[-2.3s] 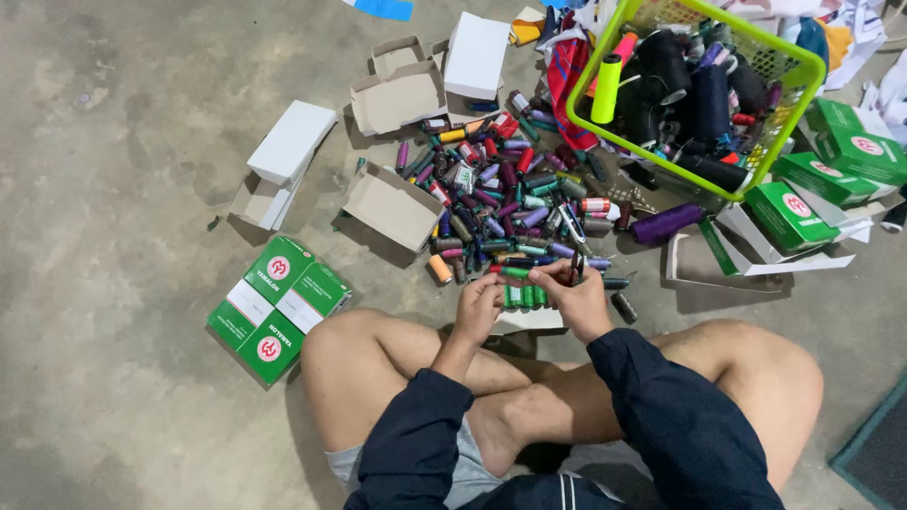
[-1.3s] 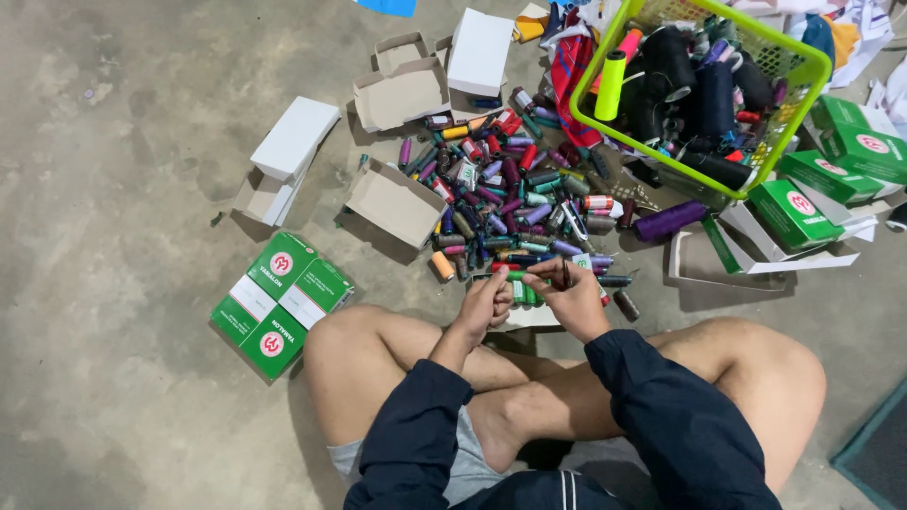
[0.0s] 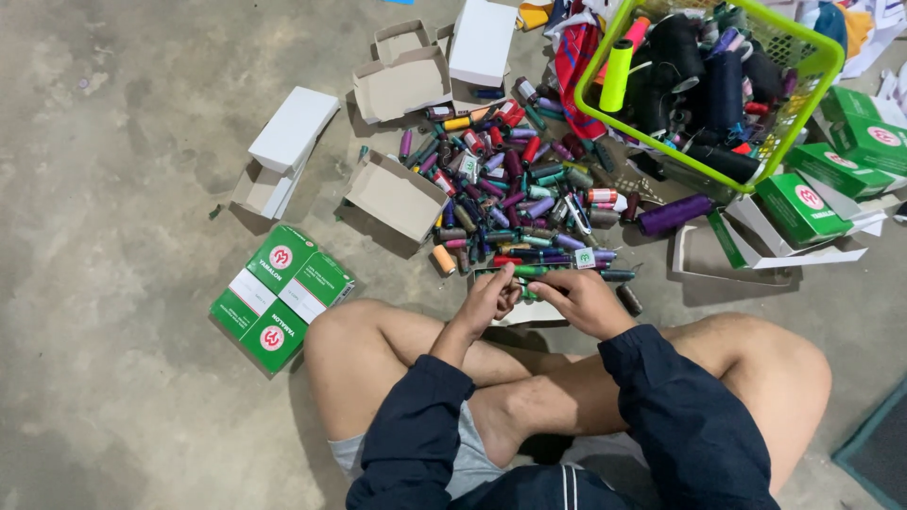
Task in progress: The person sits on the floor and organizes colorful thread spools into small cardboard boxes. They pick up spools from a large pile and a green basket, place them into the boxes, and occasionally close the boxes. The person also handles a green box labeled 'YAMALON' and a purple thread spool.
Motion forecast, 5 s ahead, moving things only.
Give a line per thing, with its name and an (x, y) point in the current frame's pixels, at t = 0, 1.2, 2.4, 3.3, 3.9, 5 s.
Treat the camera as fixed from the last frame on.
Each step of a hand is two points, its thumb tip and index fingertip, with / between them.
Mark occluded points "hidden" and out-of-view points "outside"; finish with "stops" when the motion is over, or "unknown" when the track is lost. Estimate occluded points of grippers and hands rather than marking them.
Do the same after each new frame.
small green thread spool: (527, 271) (526, 272) (530, 272) (559, 241) (701, 197) (507, 266)
red and black thread snips: hidden hidden (567, 263) (587, 237) (731, 229) (595, 271)
left hand: (510, 260)/(514, 300) (513, 265)/(515, 291) (512, 266)/(516, 292) (517, 270)/(520, 268) (639, 301)/(647, 250) (500, 273)/(501, 257)
right hand: (534, 281)/(529, 286) (534, 285)/(533, 295) (540, 277)/(543, 265) (570, 246)/(569, 262) (709, 208)/(693, 225) (590, 285)/(591, 292)

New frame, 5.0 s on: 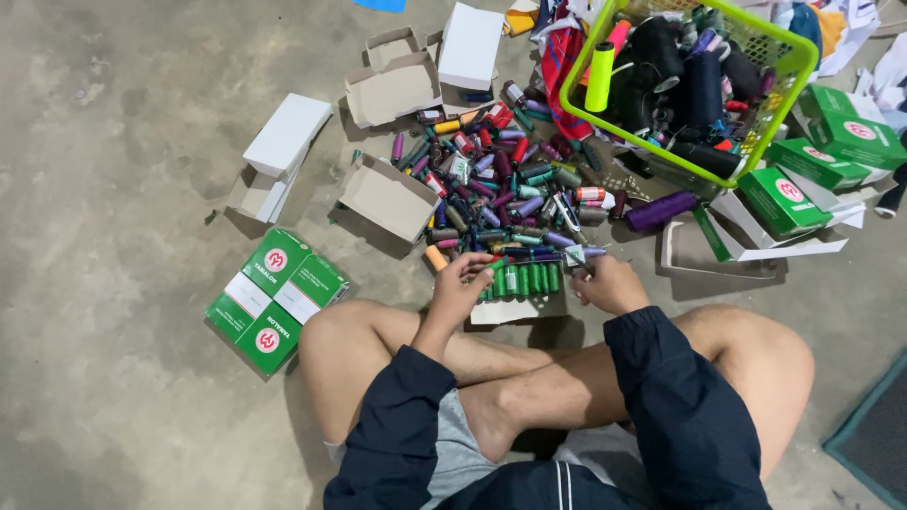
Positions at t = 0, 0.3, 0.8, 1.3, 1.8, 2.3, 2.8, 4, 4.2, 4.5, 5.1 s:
small green thread spool: (496, 265) (502, 266) (496, 271) (498, 300) (500, 313) (490, 306) stops
red and black thread snips: (582, 269) (596, 252) (619, 221) (599, 245) (589, 256) (580, 266) (572, 274) (566, 288) (561, 286) (562, 280) (589, 278)
left hand: (490, 272)/(491, 256) (493, 273)/(495, 259) (494, 278)/(497, 261) (497, 308)/(503, 297) (489, 316)/(495, 306) (480, 305)/(464, 281) (479, 305)/(472, 299) (486, 311)/(460, 268) (506, 306)/(463, 270) (503, 303)/(457, 269) (496, 286)/(479, 265)
right hand: (578, 283)/(580, 290) (572, 303)/(578, 312) (605, 238)/(609, 226) (591, 252)/(593, 247) (569, 267)/(577, 256) (571, 281)/(572, 284) (568, 279)/(571, 276) (561, 294)/(558, 285) (558, 291)/(554, 281) (557, 292)/(554, 283) (583, 292)/(591, 293)

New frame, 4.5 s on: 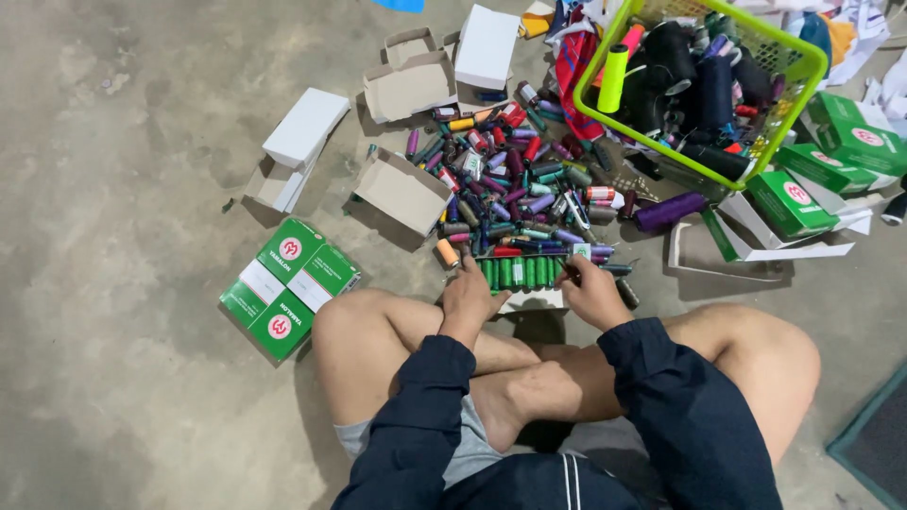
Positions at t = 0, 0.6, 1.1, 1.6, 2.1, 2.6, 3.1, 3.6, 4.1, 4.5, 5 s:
red and black thread snips: (568, 273) (594, 274) (590, 287) (595, 305) stops
left hand: (510, 296)/(466, 262) (503, 278)/(487, 258) (506, 311)/(495, 296) (497, 302)/(505, 289) (503, 292)/(513, 287) (544, 278)/(547, 271) (544, 274)/(548, 269) (538, 267)/(542, 262) (527, 241)/(530, 242) (502, 241)/(508, 241) (474, 241)/(476, 238)
right hand: (562, 285)/(560, 277) (588, 288)/(596, 289) (601, 284)/(594, 266) (593, 296)/(587, 282) (656, 235)/(651, 220) (604, 249)/(607, 244) (597, 260)/(601, 266) (597, 254)/(604, 255) (598, 263)/(607, 268) (597, 253)/(605, 263) (600, 251)/(597, 258)

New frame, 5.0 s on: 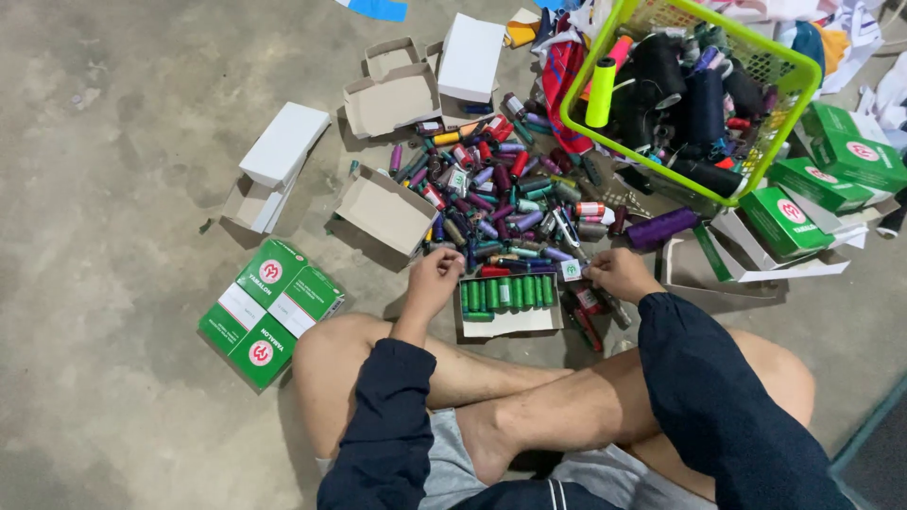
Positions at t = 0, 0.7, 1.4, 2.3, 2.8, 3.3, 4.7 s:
thread spool with white and green label: (571, 269) (606, 246) (594, 251) hidden hidden (612, 251) (612, 251)
left hand: (461, 262)/(463, 259) (468, 266)/(471, 263) (469, 266)/(471, 263) (476, 265)/(478, 263) (491, 261)/(497, 253) (623, 159)/(634, 146) (703, 135)/(736, 100)
right hand: (591, 270)/(588, 276) (623, 248)/(624, 246) (581, 255)/(574, 229) (566, 259)/(559, 232) (578, 243)/(582, 233) (710, 159)/(715, 149) (699, 176)/(698, 160)

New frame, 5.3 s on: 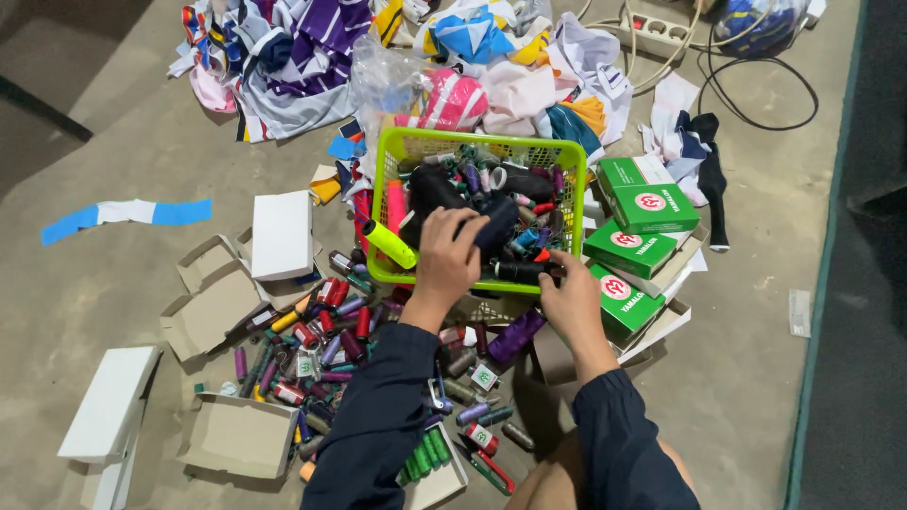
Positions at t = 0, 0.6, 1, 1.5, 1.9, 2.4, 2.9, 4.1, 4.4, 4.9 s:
large navy thread cone: (495, 227) (480, 210) (462, 187) (511, 242) (503, 258) stops
large black thread cone: (437, 191) (437, 191) (437, 191) (437, 191) (436, 191) (457, 205) (507, 195) (509, 204) stops
left hand: (471, 241)/(487, 216) (491, 231)/(463, 205) (474, 201)/(444, 187) (521, 256)/(507, 229) (470, 229)/(433, 170) (470, 215)/(474, 188) (549, 241)/(534, 190) (450, 235)/(450, 218) (447, 231)/(451, 215) (431, 241)/(434, 223)

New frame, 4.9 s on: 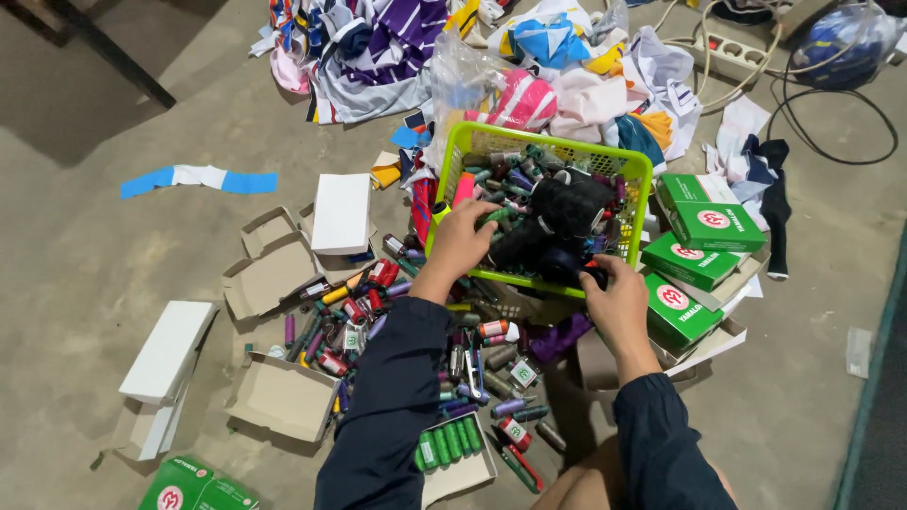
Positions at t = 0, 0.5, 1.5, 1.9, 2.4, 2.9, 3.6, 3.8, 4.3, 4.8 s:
small green thread spool: (496, 217) (529, 230) (545, 284) (531, 402) outside outside outside outside (381, 484) (380, 476)
left hand: (494, 227)/(499, 210) (523, 237)/(534, 223) (536, 313)/(505, 263) (497, 460)/(504, 463) outside outside outside outside (381, 477)/(395, 484) (380, 473)/(394, 467)
right hand: (582, 276)/(593, 258) (564, 261)/(577, 236) (567, 276)/(563, 275) (561, 414)/(559, 399) outside outside outside outside (517, 410)/(519, 407) (507, 426)/(517, 420)

